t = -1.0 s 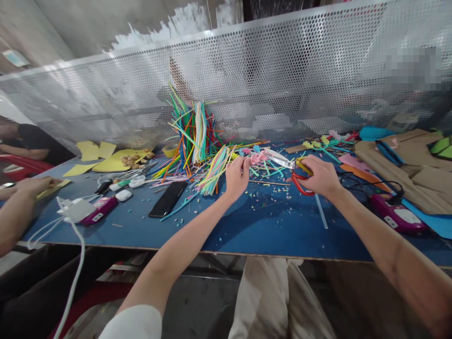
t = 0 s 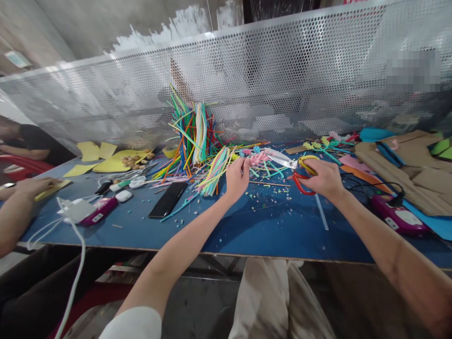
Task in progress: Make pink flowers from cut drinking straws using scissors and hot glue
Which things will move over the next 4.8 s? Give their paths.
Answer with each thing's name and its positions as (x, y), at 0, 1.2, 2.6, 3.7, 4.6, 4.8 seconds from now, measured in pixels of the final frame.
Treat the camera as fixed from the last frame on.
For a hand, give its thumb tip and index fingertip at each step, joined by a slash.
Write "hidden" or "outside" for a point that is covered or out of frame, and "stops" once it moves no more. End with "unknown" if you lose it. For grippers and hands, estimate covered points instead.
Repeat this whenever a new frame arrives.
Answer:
scissors with red and yellow handles: (295, 166) (294, 184) stops
pink straw flower on wire stem: (258, 158) (272, 169) stops
left hand: (249, 160)/(250, 169) (259, 168)/(258, 175) (263, 171)/(259, 175) (262, 171)/(262, 170) stops
right hand: (294, 176)/(299, 169) (289, 178)/(287, 165) (288, 174)/(289, 173) (296, 171)/(294, 171) (291, 175)/(288, 159) (290, 175)/(286, 163)

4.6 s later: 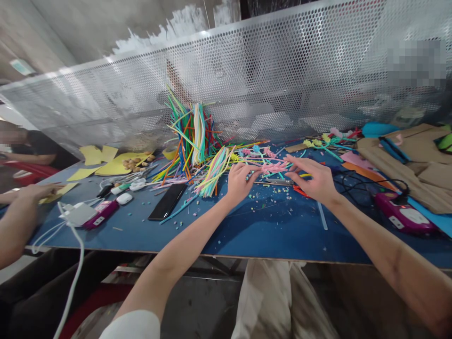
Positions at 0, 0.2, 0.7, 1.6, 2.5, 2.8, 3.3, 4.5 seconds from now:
right hand: (289, 175)/(285, 158) (288, 175)/(283, 162) (291, 173)/(283, 165) (284, 173)/(284, 170) (284, 172)/(285, 170) (286, 173)/(284, 170) (287, 171)/(286, 168) (293, 169)/(293, 162)

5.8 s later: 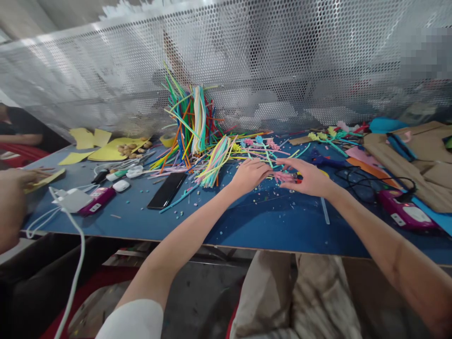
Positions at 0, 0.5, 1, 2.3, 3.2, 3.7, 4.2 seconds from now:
pink straw flower on wire stem: (283, 175) (285, 175) (290, 174) (285, 167) (283, 164) (284, 166) (283, 172)
left hand: (273, 174)/(270, 172) (273, 174)/(273, 174) (273, 172)/(275, 172) (268, 169)/(269, 172) (266, 166)/(266, 167) (267, 168)/(266, 170) (274, 178)/(274, 167)
right hand: (282, 187)/(277, 161) (280, 182)/(273, 172) (285, 178)/(280, 174) (294, 172)/(290, 170) (326, 146)/(324, 139) (288, 175)/(286, 151) (284, 175)/(280, 168)

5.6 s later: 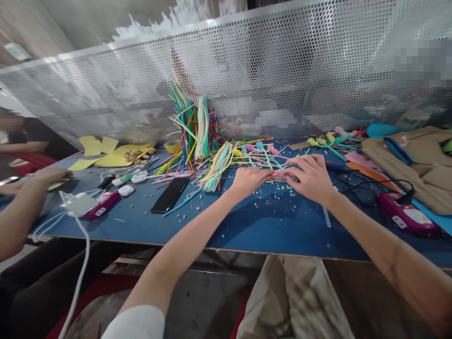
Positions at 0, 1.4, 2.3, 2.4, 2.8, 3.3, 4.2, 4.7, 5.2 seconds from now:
left hand: (271, 177)/(270, 173) (271, 176)/(271, 172) (274, 175)/(273, 171) (273, 174)/(273, 170) (273, 173)/(272, 168) (271, 172)/(271, 167) (277, 178)/(276, 173) (278, 181)/(279, 177) (277, 182)/(278, 180)
right hand: (287, 175)/(284, 174) (287, 174)/(286, 171) (288, 174)/(283, 171) (287, 174)/(282, 171) (287, 174)/(283, 171) (292, 170)/(291, 163) (302, 172)/(291, 168) (291, 176)/(291, 177) (288, 174)/(289, 177)

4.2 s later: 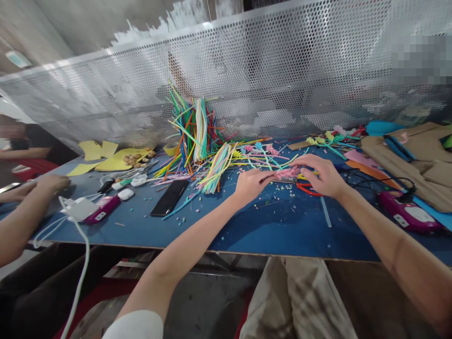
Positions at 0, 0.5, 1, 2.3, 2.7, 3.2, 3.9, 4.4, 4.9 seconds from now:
left hand: (276, 179)/(275, 174) (277, 182)/(278, 178) (276, 182)/(277, 180) (274, 177)/(273, 172) (276, 181)/(271, 182) (275, 180)/(270, 181) (271, 175)/(267, 179) (275, 180)/(273, 174) (275, 179)/(274, 177)
right hand: (301, 173)/(290, 168) (290, 176)/(291, 177) (287, 174)/(288, 177) (281, 184)/(277, 165) (282, 183)/(277, 178) (283, 183)/(275, 176) (286, 179)/(281, 164) (285, 180)/(277, 174) (284, 182)/(275, 175)

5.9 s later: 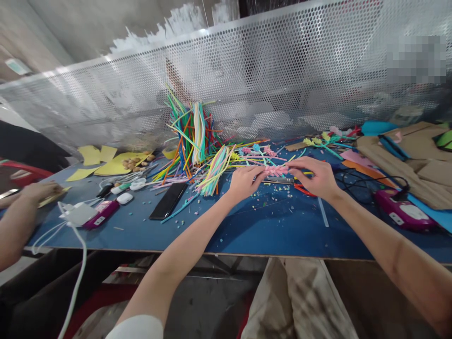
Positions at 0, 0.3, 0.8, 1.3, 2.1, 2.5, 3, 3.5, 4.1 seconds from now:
pink straw flower on wire stem: (276, 170) (277, 173) (277, 174) (279, 165) (304, 121) (298, 119) (314, 125) (315, 119) (291, 113)
smaller pink straw flower on stem: (268, 151) (268, 151) (268, 151) (268, 151) hidden hidden (270, 149) (276, 135) (266, 123)
left hand: (267, 175)/(266, 171) (268, 175)/(266, 173) (268, 175)/(266, 173) (265, 172)/(268, 168) (303, 139)/(302, 142) (298, 136)/(300, 139) (269, 141)/(268, 141) (269, 132)/(270, 135) (270, 138)/(271, 139)
right hand: (291, 172)/(285, 167) (291, 173)/(286, 172) (290, 172)/(285, 174) (284, 180)/(286, 153) (285, 168)/(280, 169) (292, 158)/(287, 164) (294, 155)/(288, 162) (293, 157)/(286, 158) (281, 160)/(276, 164)

